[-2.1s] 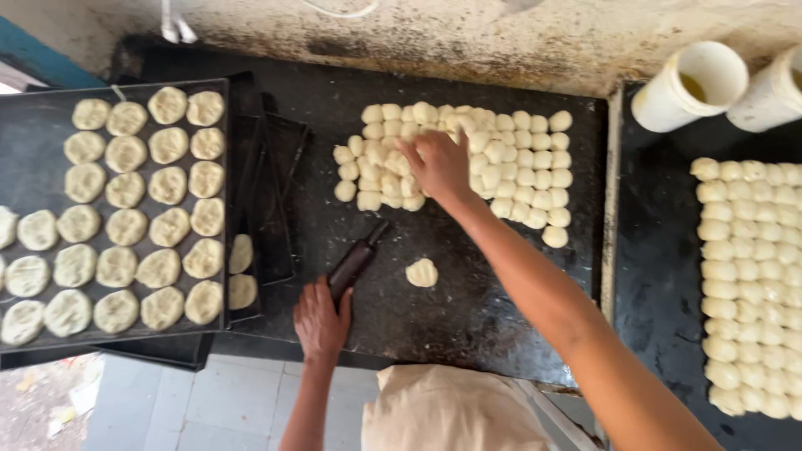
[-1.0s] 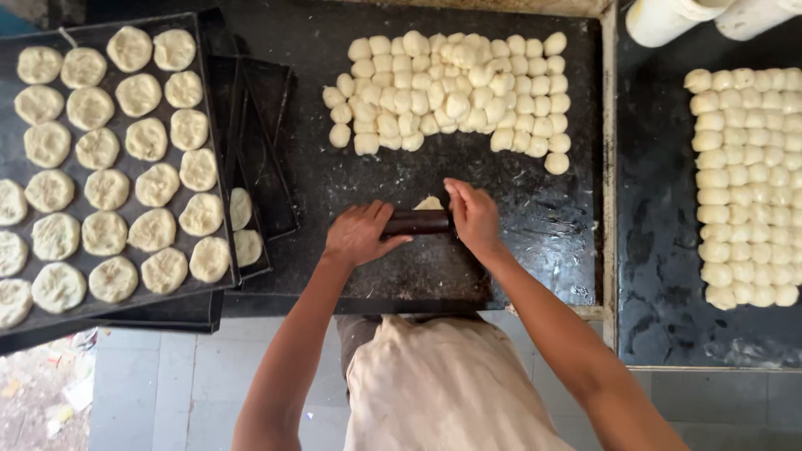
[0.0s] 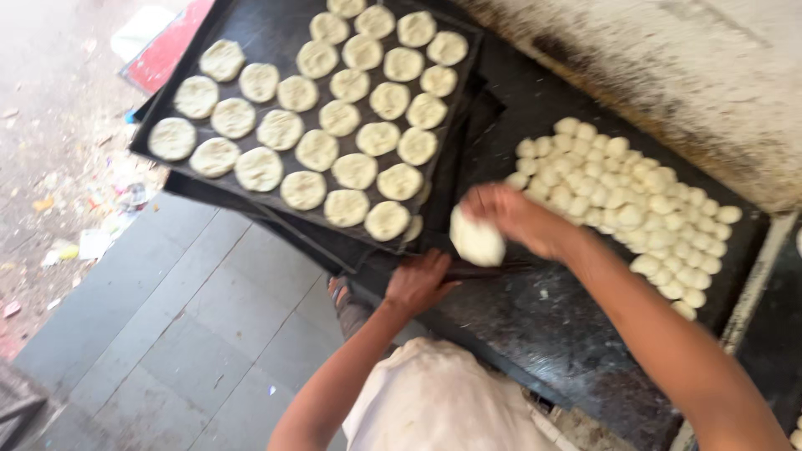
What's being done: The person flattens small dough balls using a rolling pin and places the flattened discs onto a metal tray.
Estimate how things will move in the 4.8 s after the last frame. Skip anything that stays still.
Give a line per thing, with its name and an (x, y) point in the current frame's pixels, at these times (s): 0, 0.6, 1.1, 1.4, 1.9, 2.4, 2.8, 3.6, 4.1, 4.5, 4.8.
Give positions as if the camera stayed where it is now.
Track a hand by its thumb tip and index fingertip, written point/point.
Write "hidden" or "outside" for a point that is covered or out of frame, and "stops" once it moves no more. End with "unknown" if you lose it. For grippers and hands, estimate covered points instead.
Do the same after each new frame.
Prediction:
dark wooden rolling pin: (466, 269) (476, 287) (476, 289) (476, 284) (469, 286) (466, 263) (471, 271) (473, 274) (471, 266) (474, 280) (483, 300)
small dough piece: (476, 238) (269, 45) (286, 56) (294, 60) stops
small dough piece: hidden hidden hidden hidden (534, 210) (533, 288) (526, 294) (517, 286) (380, 171) (271, 34) (271, 34)
left hand: (458, 283)/(445, 260) (469, 297)/(470, 272) (462, 306)/(466, 278) (467, 300)/(468, 274) (446, 298)/(442, 272) (455, 283)/(436, 257) (461, 295)/(444, 267) (467, 292)/(445, 276) (464, 287)/(448, 268) (466, 296)/(462, 267) (475, 314)/(471, 293)
right hand: (468, 208)/(464, 213) (269, 24)/(273, 10) (286, 59)/(296, 47) (297, 46)/(291, 25) (521, 210)/(527, 201) (530, 305)/(544, 282) (512, 313)/(535, 273) (532, 282)/(542, 269) (387, 156)/(384, 154) (239, 1)/(249, 11) (347, 72)/(348, 81)

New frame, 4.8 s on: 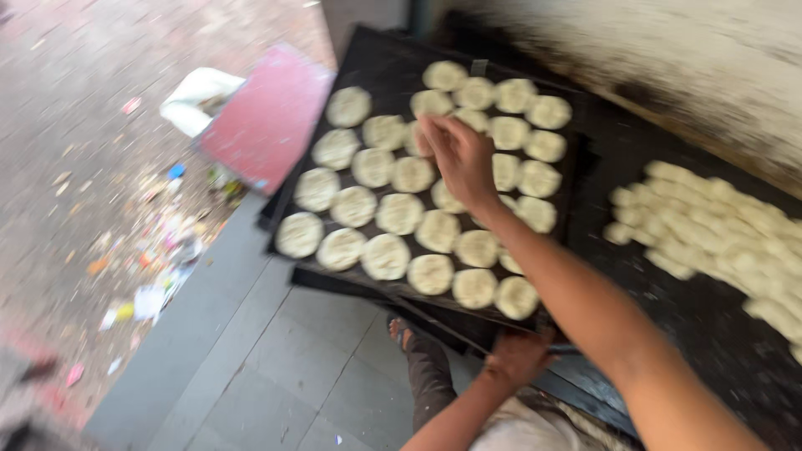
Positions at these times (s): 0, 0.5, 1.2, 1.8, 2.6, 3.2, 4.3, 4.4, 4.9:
dark wooden rolling pin: (559, 343) (546, 322) (603, 327) (546, 311) (536, 324) (542, 332) (584, 326) (618, 322) (608, 344)
small dough piece: hidden (640, 249) (633, 344) (598, 330) (367, 86) stops
small dough piece: hidden hidden hidden hidden hidden (648, 259) (634, 348) (635, 337) (635, 337)
left hand: (553, 359)/(543, 337) (539, 340)/(515, 316) (585, 346)/(562, 319) (548, 337)/(526, 320) (543, 337)/(532, 308) (532, 351)/(514, 319) (584, 339)/(560, 319) (610, 350)/(587, 325) (598, 358)/(577, 333)
right hand: (436, 144)/(428, 149) (640, 252)/(642, 234) (650, 336)/(650, 313) (611, 330)/(623, 315) (371, 54)/(350, 40) (636, 272)/(641, 270) (615, 371)/(623, 346) (658, 338)/(652, 326) (657, 327)/(667, 311)

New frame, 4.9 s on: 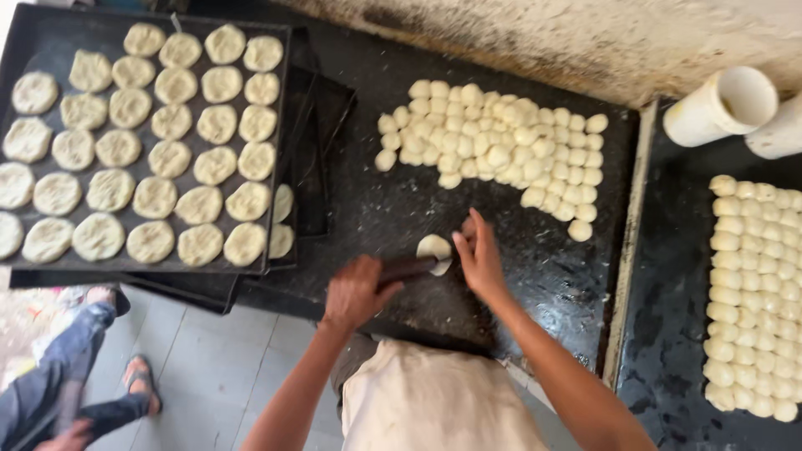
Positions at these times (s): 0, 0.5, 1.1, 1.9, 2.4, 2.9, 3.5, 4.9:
dark wooden rolling pin: (406, 268) (367, 244) (387, 262) (360, 241) (364, 241) (386, 250) (413, 272) (406, 255)
small dough piece: (434, 252) (221, 163) (110, 19) stops
small dough piece: hidden hidden hidden (461, 226) (516, 176) (439, 250) (433, 246) (433, 246)
small dough piece: hidden hidden hidden (442, 223) (429, 208) (429, 208) (429, 208) hidden
left hand: (399, 283)/(378, 264) (361, 266)/(340, 251) (380, 276)/(370, 254) (361, 260)/(332, 246) (363, 261)/(333, 246) (389, 270)/(359, 258) (402, 280)/(380, 259) (406, 269)/(394, 238)
right hand: (450, 241)/(460, 223) (235, 140)/(233, 148) (137, 56)/(148, 62) (465, 241)/(459, 221) (514, 196)/(511, 173) (417, 286)/(420, 254) (454, 237)/(459, 223) (69, 94)/(74, 82)

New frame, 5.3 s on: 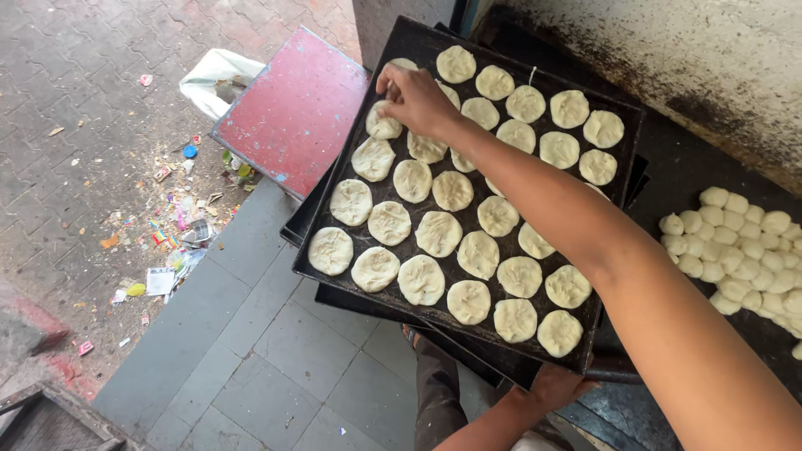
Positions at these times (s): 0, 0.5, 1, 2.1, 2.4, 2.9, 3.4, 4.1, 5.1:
dark wooden rolling pin: (606, 370) (606, 374) (615, 368) (583, 341) (632, 363) (583, 351) (599, 321) (613, 373) (644, 329)
metal tray of dough discs: (470, 194) (470, 194) (470, 194) (470, 194) (470, 194) (470, 194) (470, 194) (470, 194) (216, 181)
small dough piece: (427, 147) (427, 147) (427, 147) (427, 147) (427, 147) (427, 147) (427, 147) (427, 147) (194, 124)
small dough piece: (383, 121) (400, 102) (400, 102) (400, 102) (400, 102) (400, 102) (400, 102) (400, 102) (166, 109)
small dough piece: (447, 94) (447, 94) (447, 94) (447, 94) (447, 94) (447, 94) (447, 94) (447, 94) (227, 96)
small dough piece: (455, 64) (455, 64) (455, 64) (455, 64) (455, 64) (455, 64) (455, 64) (455, 64) (260, 70)
small dough piece: (400, 69) (406, 75) (417, 68) (417, 68) (417, 68) (417, 68) (417, 68) (417, 68) (197, 92)
small dough piece: hidden hidden hidden (667, 386) (659, 391) (631, 368) (507, 144) (453, 39) (223, 76)
left hand: (595, 386)/(588, 353) (597, 393)/(596, 353) (595, 387)/(590, 350) (577, 364)/(557, 335) (607, 376)/(582, 344) (578, 369)/(562, 346) (580, 349)/(563, 325) (562, 375)/(562, 359) (165, 269)/(137, 237)
right hand: (378, 108)/(385, 98) (408, 77)/(421, 69) (414, 97)/(410, 70) (637, 405)/(673, 364) (687, 376)/(682, 358) (642, 366)/(655, 347) (527, 147)/(521, 134) (635, 321)/(639, 302) (664, 314)/(674, 306)

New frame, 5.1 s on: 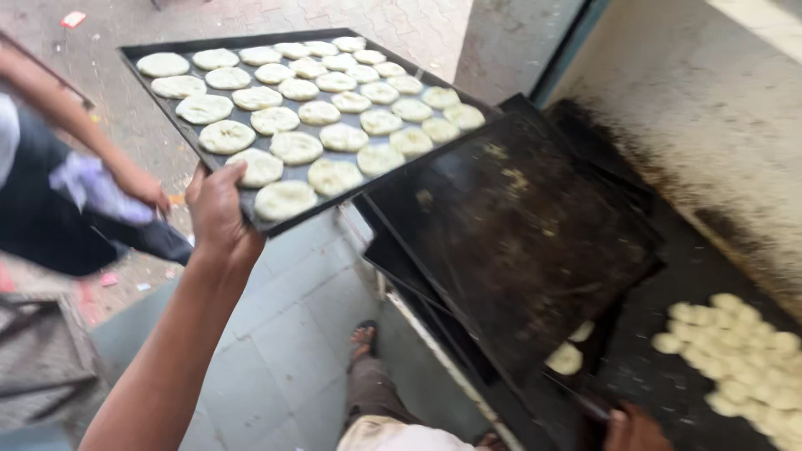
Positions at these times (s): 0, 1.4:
dark wooden rolling pin: (594, 401) (546, 394)
right hand: (615, 397)/(625, 396) (681, 403)/(705, 398)

